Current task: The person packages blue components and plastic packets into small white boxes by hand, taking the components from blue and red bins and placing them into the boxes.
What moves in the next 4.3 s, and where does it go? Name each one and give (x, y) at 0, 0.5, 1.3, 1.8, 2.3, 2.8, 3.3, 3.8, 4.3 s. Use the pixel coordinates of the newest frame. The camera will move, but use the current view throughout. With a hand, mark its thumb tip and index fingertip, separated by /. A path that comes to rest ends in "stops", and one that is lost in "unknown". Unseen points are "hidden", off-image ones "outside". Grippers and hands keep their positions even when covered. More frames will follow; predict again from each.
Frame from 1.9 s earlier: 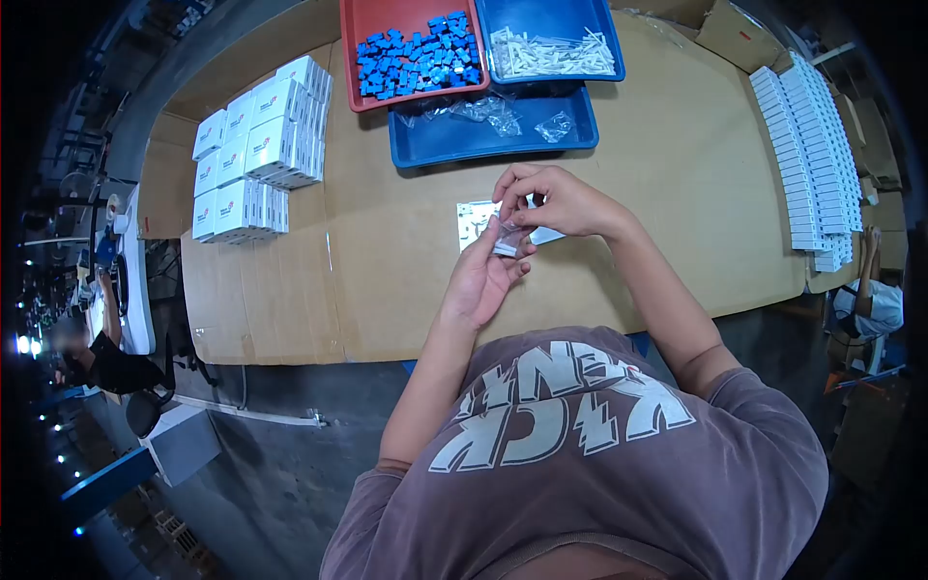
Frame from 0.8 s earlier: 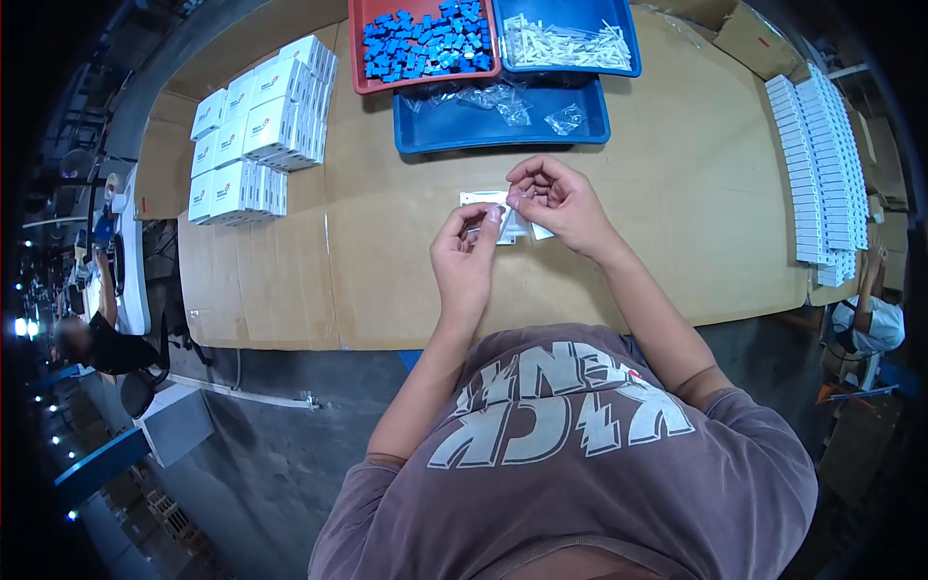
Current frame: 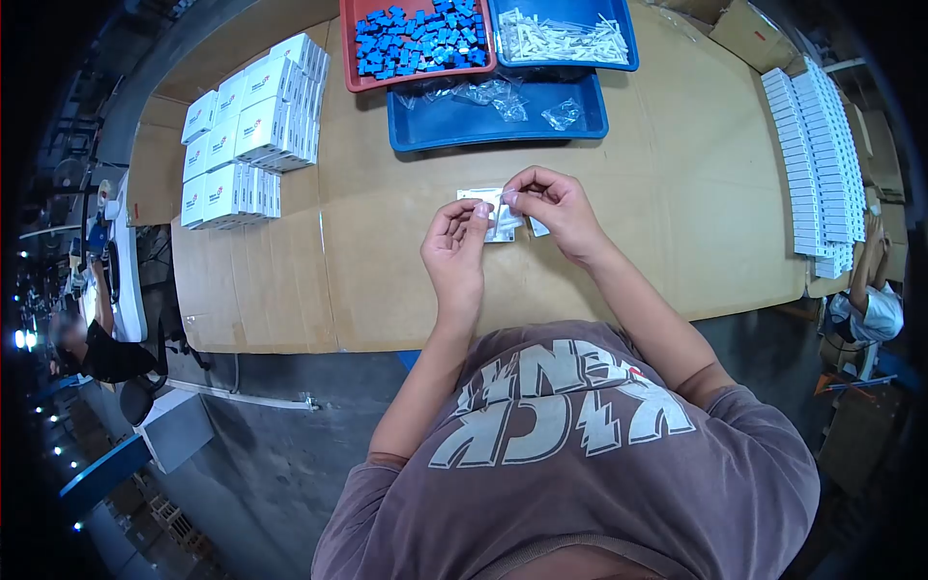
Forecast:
small clear plastic packet of parts: (503, 216) (488, 223) (500, 222) (516, 221) (503, 222) (505, 216) (522, 202) (503, 207) (493, 212)
left hand: (478, 208)/(480, 201) (465, 213)/(465, 207) (490, 212)/(487, 206) (502, 210)/(504, 205) (477, 213)/(503, 215) (482, 215)/(482, 208) (500, 218)/(499, 213) (486, 211)/(475, 192) (481, 224)/(476, 205)
right hand: (509, 198)/(506, 194) (494, 201)/(491, 200) (504, 204)/(499, 203) (520, 204)/(517, 202) (524, 215)/(515, 211) (516, 226)/(514, 205) (516, 216)/(512, 190) (518, 213)/(511, 168) (511, 212)/(501, 190)

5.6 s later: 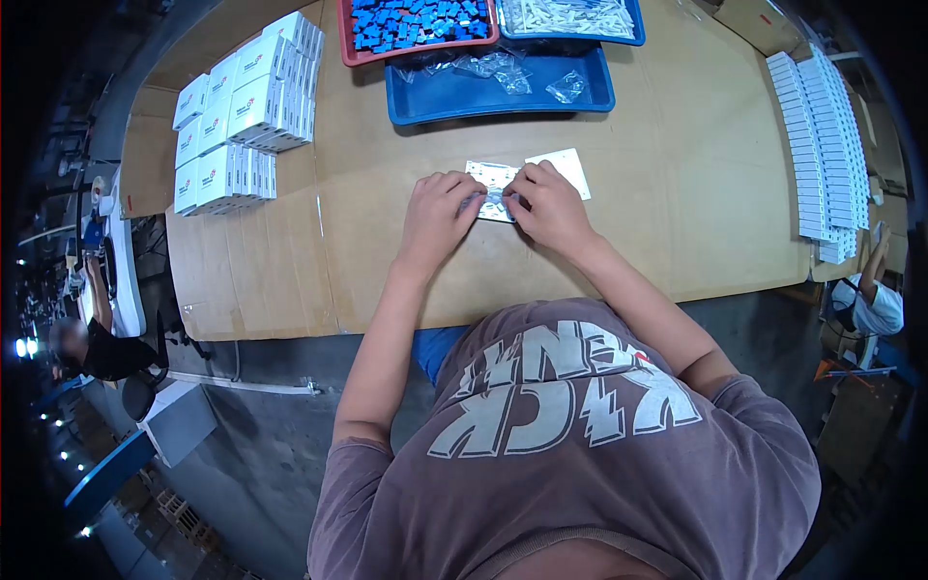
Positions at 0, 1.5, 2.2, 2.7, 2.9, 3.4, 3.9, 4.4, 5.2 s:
left hand: (480, 203)/(479, 192) (494, 222)/(494, 197) (506, 218)/(499, 191) (503, 220)/(495, 197) (503, 219)/(494, 197) (499, 218)/(491, 197) (502, 220)/(480, 176) (501, 215)/(465, 163) (502, 214)/(467, 163)
right hand: (510, 201)/(513, 196) (526, 198)/(528, 192) (527, 194)/(527, 190) (541, 160)/(540, 159) (536, 173)/(532, 169) (524, 194)/(521, 190) (540, 160)/(531, 154) outside outside

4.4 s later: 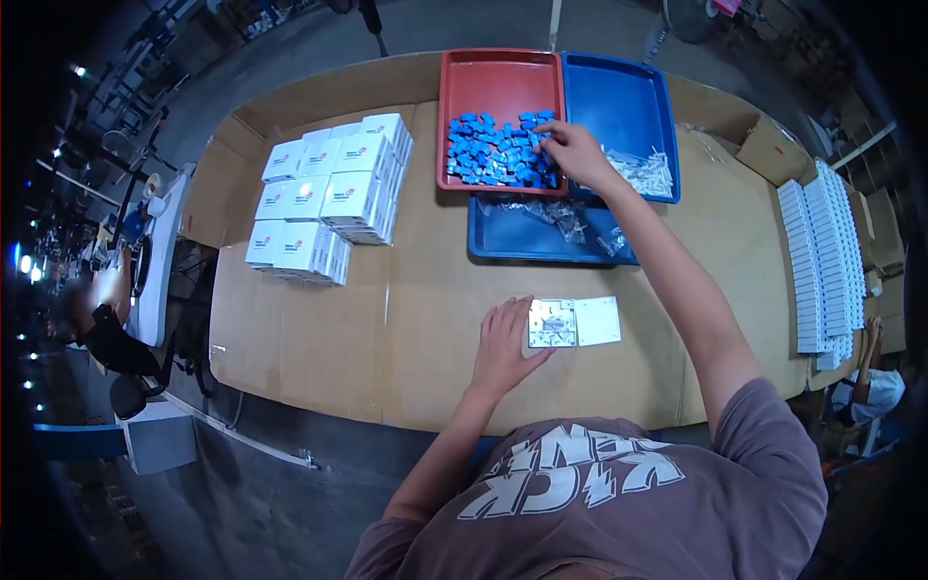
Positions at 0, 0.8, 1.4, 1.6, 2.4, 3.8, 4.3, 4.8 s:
small blue component: hidden hidden (476, 95) (578, 109) (703, 176) (537, 313) (538, 311) (536, 296)
right hand: (544, 140)/(534, 133) (479, 117)/(479, 114) (489, 103)/(488, 93) (574, 127)/(581, 115) (721, 190)/(718, 158) (546, 320)/(541, 306) (546, 319)/(540, 306) (564, 327)/(557, 300)

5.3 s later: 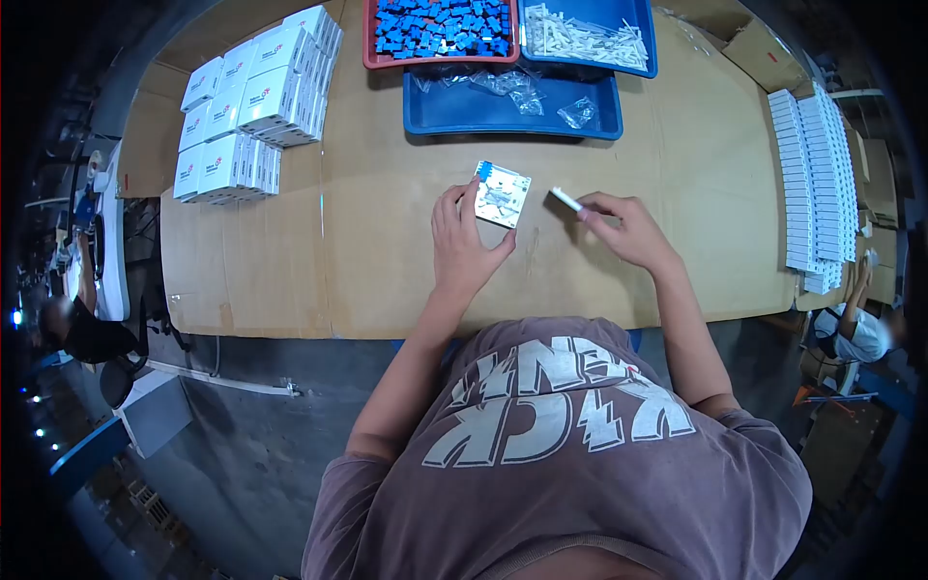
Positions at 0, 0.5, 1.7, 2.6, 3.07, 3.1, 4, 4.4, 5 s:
small clear plastic packet of parts: (500, 199) (481, 205) (507, 226) (510, 230) (518, 229) (518, 228) (527, 234) hidden hidden
white plastic box base: (500, 194) (485, 203) (512, 231) (518, 234) (524, 233) (524, 232) (531, 243) (522, 245) (537, 228)
white box lid with logo: (570, 202) (571, 189) (552, 172) (517, 205) (516, 204) (516, 203) (526, 217) (523, 224) (537, 226)
small blue component: (483, 171) (481, 181) (548, 246) (549, 246) (553, 246) (554, 247) (559, 249) hidden hidden
left hand: (508, 234)/(476, 181) (496, 231)/(451, 182) (470, 199)/(534, 196) (477, 204)/(528, 195) (484, 197)/(535, 194) (485, 196)/(538, 195) (501, 204)/(545, 208) (482, 201)/(534, 195) (525, 201)/(542, 189)
right hand: (584, 217)/(580, 206) (565, 209)/(587, 168) (579, 148)/(523, 142) (528, 207)/(499, 200) (529, 210)/(503, 202) (531, 209)/(504, 202) (518, 215)/(511, 220) (519, 230)/(498, 209) (558, 213)/(541, 160)

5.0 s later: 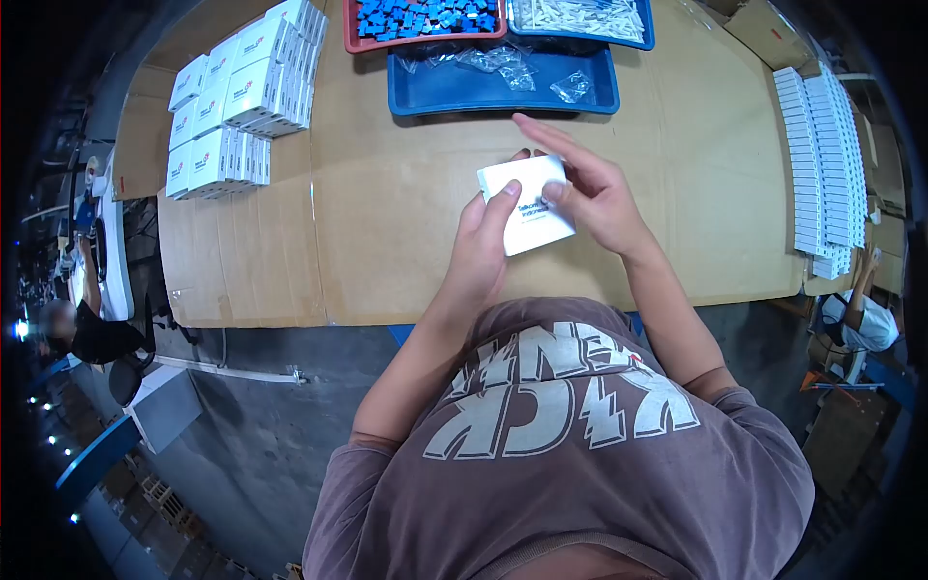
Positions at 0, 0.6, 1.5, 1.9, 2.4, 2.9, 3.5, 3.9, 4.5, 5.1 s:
white plastic box base: (526, 207) (533, 210) (545, 172) (545, 182) (543, 189) (540, 189) (538, 181) (543, 195) (538, 161) (552, 193)
white box lid with logo: (526, 204) (537, 221) (544, 190) (547, 197) (545, 205) (542, 203) (542, 193) (549, 208) (543, 184) (556, 204)
left hand: (509, 178)/(530, 165) (533, 220)/(538, 199) (545, 198)/(527, 155) (542, 212)/(528, 170) (538, 219)/(524, 176) (536, 216)/(522, 172) (537, 205)/(525, 167) (543, 224)/(532, 179) (532, 198)/(509, 159) (451, 175)/(544, 170)
right hand: (543, 191)/(525, 135) (562, 187)/(552, 174) (561, 188)/(562, 130) (570, 206)/(565, 161) (566, 211)/(565, 173) (562, 207)/(562, 172) (552, 207)/(545, 159) (559, 228)/(555, 174) (586, 171)/(583, 137) (586, 200)/(579, 162)

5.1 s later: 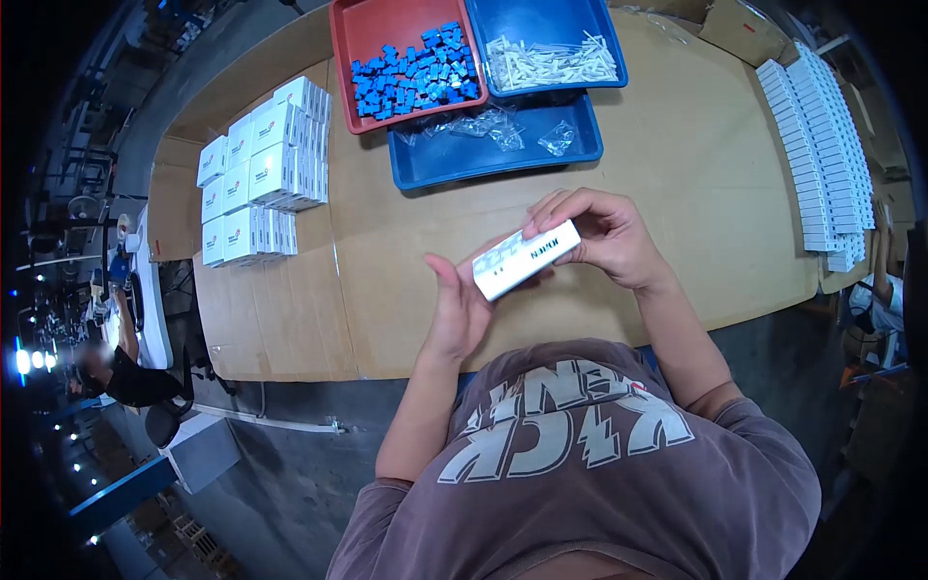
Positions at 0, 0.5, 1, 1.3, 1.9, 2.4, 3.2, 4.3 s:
white plastic box base: (525, 260) (524, 242) (553, 222) (611, 210) (817, 252) (857, 280) hidden hidden
white box lid with logo: (529, 268) (525, 210) (560, 225) (603, 218) (818, 251) (860, 280) hidden hidden
left hand: (436, 257)/(523, 235) (513, 247)/(514, 230) (561, 251)/(541, 207) (607, 276)/(599, 224) (649, 303)/(657, 275) (700, 317)/(711, 293) (725, 338)/(737, 302) (662, 298)/(665, 288)
right hand: (554, 262)/(543, 229) (550, 240)/(536, 206) (550, 258)/(569, 179) (601, 212)/(602, 192) (821, 267)/(820, 263) (863, 290)/(861, 285) (871, 228)/(865, 233) (707, 251)/(706, 235)

